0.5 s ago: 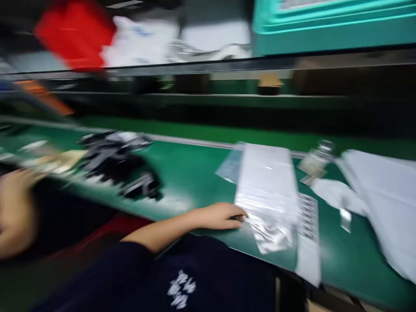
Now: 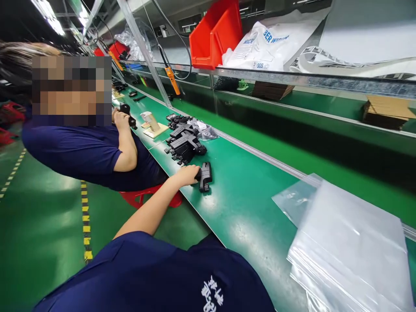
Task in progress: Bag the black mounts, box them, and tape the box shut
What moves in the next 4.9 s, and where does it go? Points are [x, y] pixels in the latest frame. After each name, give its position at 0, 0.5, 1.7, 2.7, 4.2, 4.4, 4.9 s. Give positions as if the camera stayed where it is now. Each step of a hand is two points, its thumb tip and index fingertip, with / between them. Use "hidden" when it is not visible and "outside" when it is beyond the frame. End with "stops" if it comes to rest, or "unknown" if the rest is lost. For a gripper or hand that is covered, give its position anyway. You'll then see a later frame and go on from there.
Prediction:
black mount: [205, 177] [288, 244] [295, 250] [300, 257] [313, 262] [310, 260] [313, 257]
left hand: [195, 178]/[200, 172] [282, 251]/[292, 211] [280, 235]/[281, 221] [282, 267]/[293, 240] [281, 246]/[280, 228] [279, 232]/[277, 222] [282, 222]/[276, 217]

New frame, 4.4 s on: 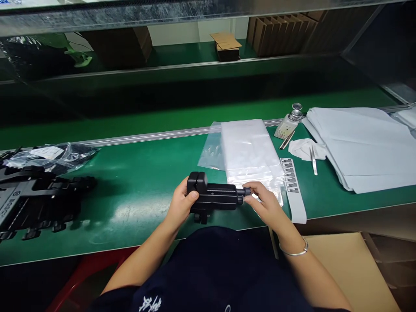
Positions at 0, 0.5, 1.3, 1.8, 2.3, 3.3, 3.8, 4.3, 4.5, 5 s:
black mount: [213, 196] [211, 192] [212, 189] [211, 191] [209, 195] [218, 185] [221, 183] [220, 182] [220, 183] [209, 181]
left hand: [198, 191]/[201, 181] [196, 182]/[199, 178] [194, 175]/[200, 175] [189, 174]/[197, 177] [189, 177]/[196, 182] [194, 174]/[201, 175] [198, 176]/[205, 174] [197, 176]/[204, 173] [195, 176]/[202, 173] [183, 163]/[198, 170]
right hand: [245, 193]/[242, 187] [243, 184]/[238, 182] [237, 186]/[237, 197] [235, 192]/[233, 189] [241, 188]/[238, 180] [239, 185]/[237, 182] [245, 178]/[241, 178] [243, 180]/[240, 177] [242, 180]/[239, 180] [225, 195]/[226, 183]

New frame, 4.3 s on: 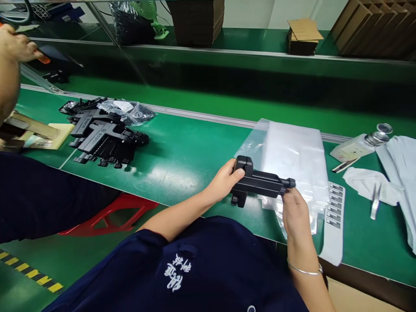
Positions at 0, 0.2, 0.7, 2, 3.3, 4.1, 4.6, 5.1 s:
black mount: [258, 183] [258, 184] [247, 178] [274, 202] [263, 196] [241, 192] [212, 172] [220, 176]
white strip of labels: [334, 222] [334, 222] [334, 222] [334, 222] [334, 222] [334, 222] [329, 223] [332, 239]
left hand: [244, 170]/[245, 169] [243, 169]/[244, 168] [229, 152]/[238, 163] [268, 202]/[277, 167] [244, 179]/[251, 181] [243, 169]/[246, 183] [215, 160]/[209, 153] [353, 248]/[340, 228]
right hand: [283, 191]/[278, 186] [282, 191]/[276, 189] [262, 199]/[263, 187] [288, 193]/[278, 193] [289, 205]/[285, 196] [244, 208]/[255, 193] [346, 255]/[346, 266] [345, 277]/[344, 268]

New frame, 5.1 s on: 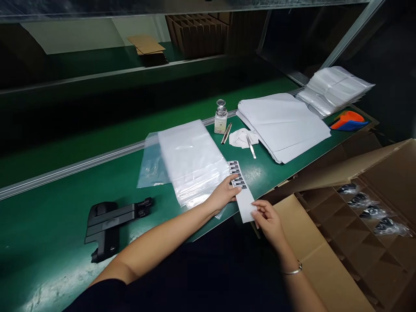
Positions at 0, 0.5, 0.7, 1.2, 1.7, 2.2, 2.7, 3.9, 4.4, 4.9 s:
black mount: [114, 224] [114, 224] [114, 224] [114, 224] [135, 222] [132, 223] [132, 224] [134, 222] [122, 230] [232, 202]
white strip of labels: [241, 190] [242, 186] [242, 180] [238, 169] stops
small printed label: hidden [245, 185] [265, 184] [237, 160] [140, 218] [144, 218] [143, 219] [145, 217] [129, 233] [237, 202]
left hand: [244, 188]/[240, 179] [248, 188]/[247, 186] [245, 177]/[248, 177] [114, 191]/[121, 181] [126, 221]/[125, 208] [129, 219]/[128, 206] [129, 219]/[128, 206] [147, 241]/[148, 219] [110, 226]/[125, 207] [164, 180]/[161, 179]
right hand: [252, 210]/[252, 203] [253, 189]/[250, 189] [268, 185]/[265, 186] [238, 159]/[240, 161] [145, 208]/[149, 212] [146, 208]/[150, 213] [145, 209]/[150, 213] [156, 209]/[147, 199] [149, 232]/[138, 210] [239, 209]/[235, 198]

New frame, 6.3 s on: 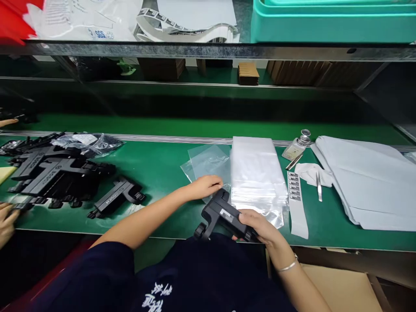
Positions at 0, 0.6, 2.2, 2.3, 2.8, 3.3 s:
black mount: [222, 217] [232, 203] [241, 190] [253, 193] [241, 177] [231, 208]
small printed label: [227, 215] hidden [239, 197] [248, 201] hidden hidden
clear plastic bag: [197, 174] [189, 177] [239, 193] [251, 193] [242, 184] [251, 218]
left hand: [220, 187]/[218, 192] [217, 180]/[214, 185] [262, 249]/[254, 249] [262, 255]/[254, 255] [260, 233]/[262, 236] [222, 208]/[237, 194]
right hand: [239, 215]/[234, 221] [239, 199]/[232, 210] [243, 207]/[242, 194] [248, 209]/[249, 197] [237, 193]/[236, 186] [224, 218]/[224, 197]

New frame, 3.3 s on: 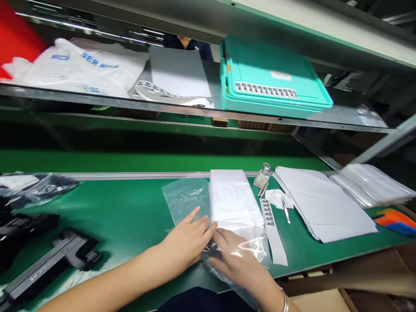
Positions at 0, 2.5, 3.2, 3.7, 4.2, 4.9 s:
black mount: [55, 263] [55, 263] [125, 229] [227, 249] [209, 242] [202, 241]
left hand: [205, 248]/[218, 228] [231, 259]/[234, 247] [120, 240]/[122, 226] [217, 258]/[226, 224] [200, 239]/[199, 224] [189, 230]/[193, 224]

